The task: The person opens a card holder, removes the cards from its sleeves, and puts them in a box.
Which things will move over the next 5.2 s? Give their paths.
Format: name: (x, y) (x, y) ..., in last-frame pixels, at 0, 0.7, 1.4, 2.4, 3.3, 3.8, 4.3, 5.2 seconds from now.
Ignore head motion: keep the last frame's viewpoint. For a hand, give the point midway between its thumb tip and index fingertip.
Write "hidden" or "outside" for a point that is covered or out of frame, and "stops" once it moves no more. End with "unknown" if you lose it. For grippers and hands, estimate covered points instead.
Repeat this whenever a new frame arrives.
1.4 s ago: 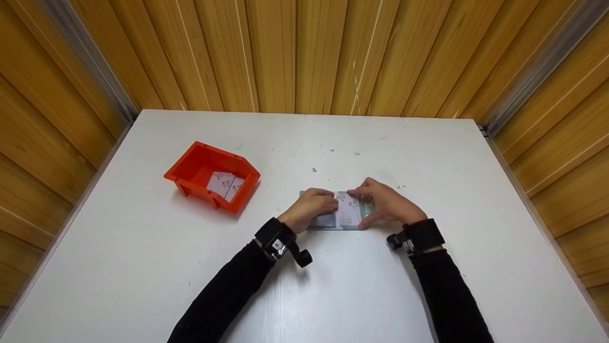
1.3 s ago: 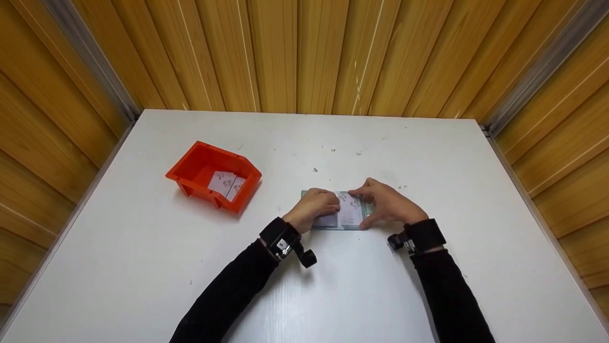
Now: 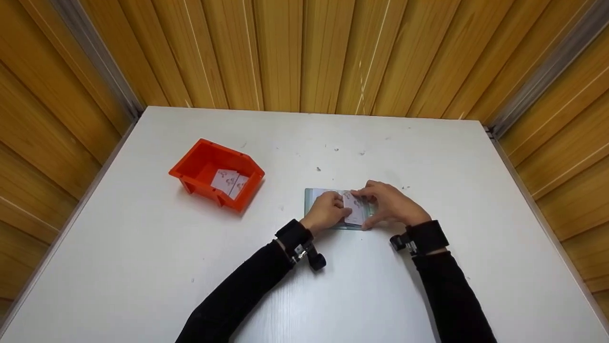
white card with printed drawings: (354, 210) (342, 207) (328, 205) (226, 150) (216, 171) (225, 181) (219, 181) (219, 181)
left hand: (353, 211) (342, 209) (326, 206) (225, 153) (211, 171) (213, 178) (299, 183) (328, 218)

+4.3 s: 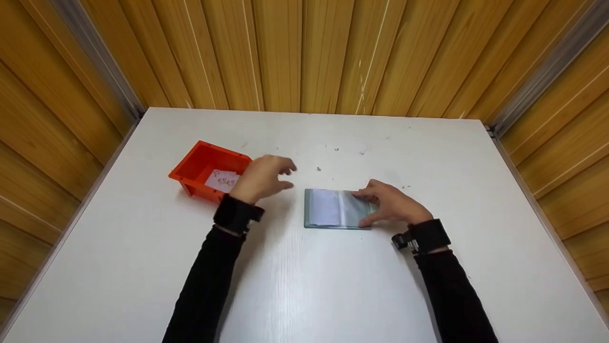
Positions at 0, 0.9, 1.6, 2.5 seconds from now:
left hand: (298, 182) (328, 217) (327, 217) (328, 196)
right hand: (361, 214) (357, 209) (358, 209) (343, 207)

